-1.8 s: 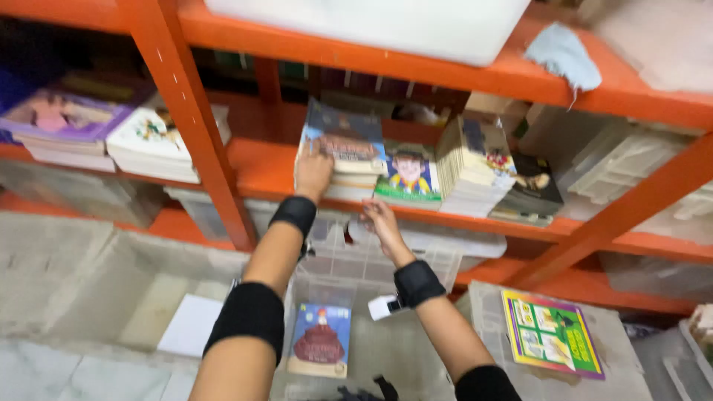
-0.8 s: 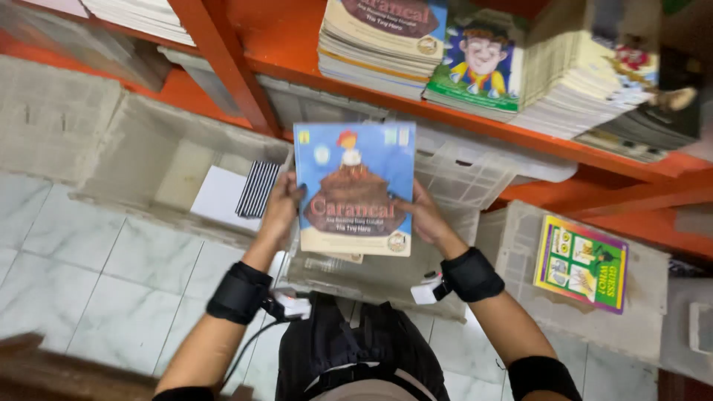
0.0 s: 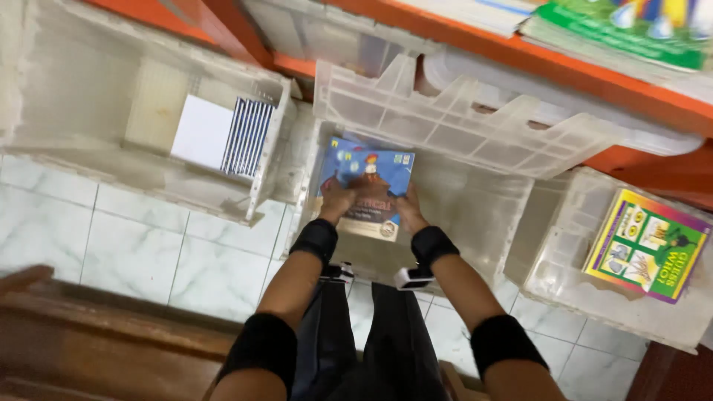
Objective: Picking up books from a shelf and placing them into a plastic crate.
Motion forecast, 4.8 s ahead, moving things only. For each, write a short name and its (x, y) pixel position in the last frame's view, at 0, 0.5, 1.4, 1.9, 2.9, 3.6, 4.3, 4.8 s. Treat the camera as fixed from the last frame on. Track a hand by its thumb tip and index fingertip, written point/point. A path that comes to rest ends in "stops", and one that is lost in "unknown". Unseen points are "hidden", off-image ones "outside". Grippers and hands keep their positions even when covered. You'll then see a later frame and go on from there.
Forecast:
blue Carancal picture book: (365, 189) (359, 184) (356, 189) (352, 192) (334, 238) (334, 238) (334, 238) hidden
blue Carancal picture book: hidden hidden hidden hidden hidden outside (348, 156) (342, 238)
left hand: (356, 187)/(345, 172) (351, 194)/(328, 180) (350, 201)/(330, 175) (344, 194)/(323, 174) (305, 78)/(302, 4) outside (242, 119)/(266, 97) (313, 230)/(331, 228)
right hand: (388, 193)/(393, 176) (375, 192)/(381, 183) (375, 195)/(391, 175) (372, 197)/(383, 177) (477, 84)/(490, 25) outside (435, 152)/(423, 103) (378, 222)/(370, 207)

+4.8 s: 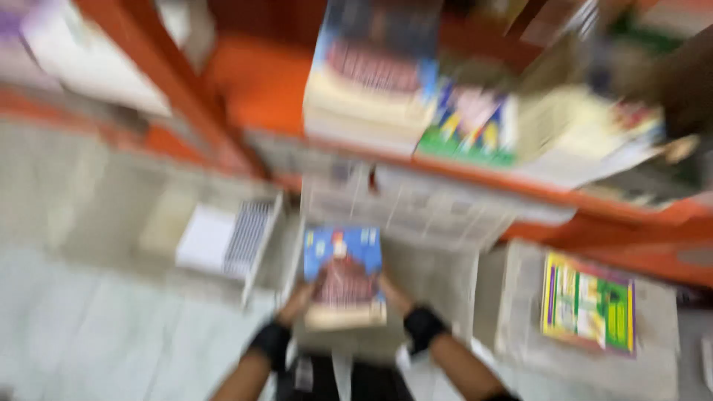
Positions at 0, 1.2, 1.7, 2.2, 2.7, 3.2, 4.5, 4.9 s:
blue Carancal picture book: (344, 277) (349, 256) (346, 258) (341, 270) (341, 270) (341, 270) hidden hidden
blue Carancal picture book: (377, 56) (377, 56) (377, 56) (377, 56) (377, 56) (408, 36) (363, 277) (358, 276)
left hand: (322, 272)/(336, 274) (340, 256)/(321, 249) (333, 265)/(320, 249) (314, 219)/(313, 198) (360, 86)/(362, 20) (344, 74)/(333, 54) (337, 278)/(335, 267) (340, 267)/(321, 251)
right hand: (373, 271)/(367, 260) (359, 269)/(369, 253) (360, 267)/(374, 248) (374, 228)/(374, 208) (462, 100)/(462, 39) (466, 97)/(481, 84) (398, 280)/(389, 254) (378, 282)/(373, 266)

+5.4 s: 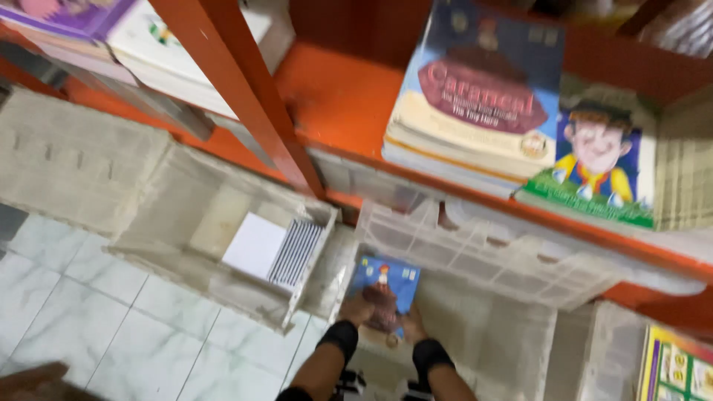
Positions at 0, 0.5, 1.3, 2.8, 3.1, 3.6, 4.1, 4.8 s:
blue Carancal picture book: (479, 80) (479, 80) (479, 80) (479, 80) (479, 80) (479, 80) (479, 80) (425, 218)
left hand: (380, 298)/(373, 292) (376, 305)/(367, 295) (379, 303)/(363, 290) (370, 292)/(353, 273) (370, 292)/(357, 271) (372, 277)/(374, 257) (420, 108)/(359, 54) (344, 276)/(344, 241)
right hand: (391, 308)/(395, 291) (391, 309)/(396, 288) (391, 303)/(389, 294) (393, 305)/(395, 289) (395, 304)/(395, 290) (399, 292)/(395, 274) (494, 272)/(487, 245) (481, 269)/(477, 235)

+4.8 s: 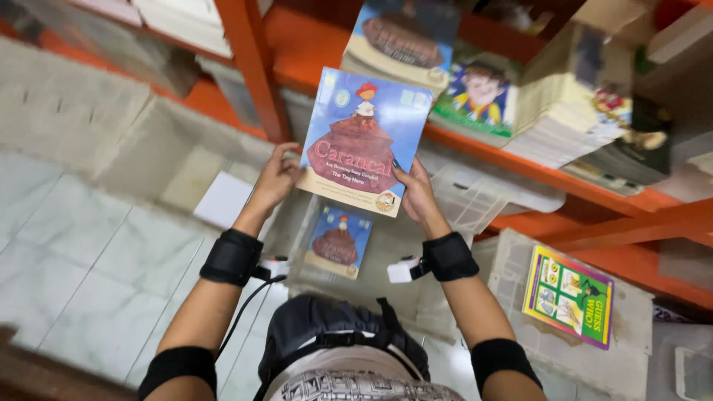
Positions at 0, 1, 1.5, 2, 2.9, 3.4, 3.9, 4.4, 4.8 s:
blue Carancal picture book: (363, 143) (346, 222) (344, 228) (348, 224) (348, 226) (349, 230) (345, 236) (336, 246) (336, 246)
left hand: (308, 172)/(308, 152) (338, 230)/(327, 222) (333, 238)/(318, 230) (342, 233)/(328, 218) (346, 231)/(328, 216) (342, 235)/(325, 219) (342, 235)/(322, 223) (328, 230)/(324, 219) (344, 69)/(329, 65)
right hand: (394, 167)/(394, 148) (365, 239)/(367, 224) (355, 248)/(362, 234) (358, 246)/(368, 239) (363, 235)/(374, 223) (365, 239)/(372, 227) (363, 241)/(381, 230) (381, 241)/(389, 223) (405, 205)/(405, 188)

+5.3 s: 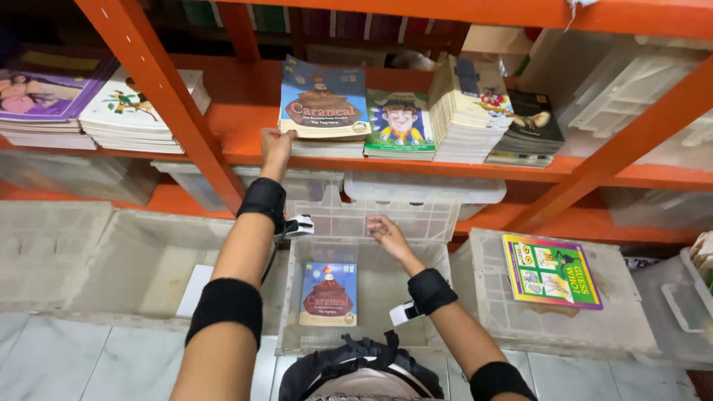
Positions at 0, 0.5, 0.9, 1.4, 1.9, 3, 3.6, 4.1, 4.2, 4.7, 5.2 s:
blue Carancal picture book: (324, 100) (330, 171) (311, 192) (317, 233) (337, 272) (332, 275) (328, 283) (328, 283) (328, 283) (328, 283) hidden
blue Carancal picture book: hidden (321, 94) (321, 94) (321, 94) (321, 94) (321, 94) (321, 94) (321, 94) (321, 94) (321, 113) (311, 235)
left hand: (293, 133)/(268, 130) (293, 211)/(297, 198) (279, 213)/(272, 215) (289, 239)/(307, 244) (332, 280)/(320, 277) (332, 293)/(313, 287) (327, 278)/(314, 264) (300, 102)/(268, 84) (298, 105)/(258, 87) (280, 160)/(283, 156) (274, 229)/(293, 230)
right hand: (372, 234)/(366, 219) (389, 178)/(362, 177) (347, 217)/(341, 201) (346, 230)/(339, 230) (362, 278)/(361, 277) (345, 283)/(364, 266) (350, 292)/(366, 273) (361, 203)/(360, 183) (367, 195)/(365, 181) (379, 164)/(365, 162) (337, 252)/(323, 232)

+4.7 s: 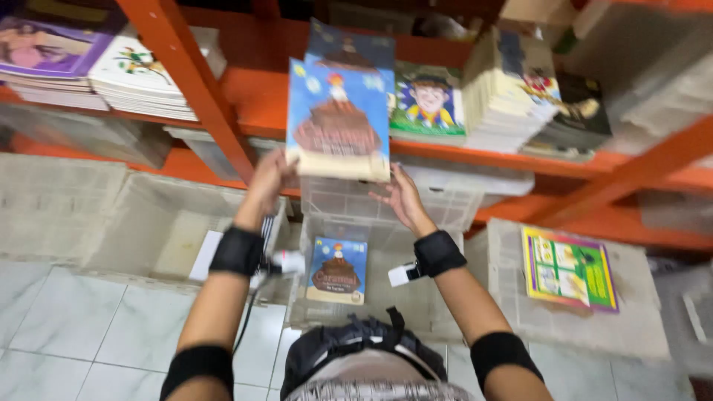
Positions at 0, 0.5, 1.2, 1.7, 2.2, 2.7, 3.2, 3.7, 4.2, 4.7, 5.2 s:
blue Carancal picture book: (339, 120) (323, 234) (344, 273) (346, 278) (344, 288) (344, 288) (337, 302) (337, 302) (337, 302) (337, 302) hidden
blue Carancal picture book: (350, 53) (350, 53) (350, 53) (350, 53) (350, 53) (350, 53) (350, 53) (350, 53) (360, 121) (324, 225) (344, 269)
left hand: (297, 160)/(299, 155) (288, 223)/(306, 224) (340, 283)/(316, 274) (337, 279)/(321, 267) (341, 281)/(324, 265) (342, 285)/(326, 264) (337, 274)/(337, 267) (312, 118)/(292, 103) (316, 145)/(313, 144) (289, 232)/(288, 221) (332, 268)/(333, 268)
right hand: (394, 169)/(381, 165) (347, 251)/(334, 229) (365, 287)/(367, 277) (362, 287)/(361, 280) (355, 293)/(365, 281) (357, 286)/(356, 276) (355, 272)/(354, 260) (370, 231)/(365, 216) (397, 204)/(387, 196) (365, 233)/(358, 221) (369, 274)/(365, 263)

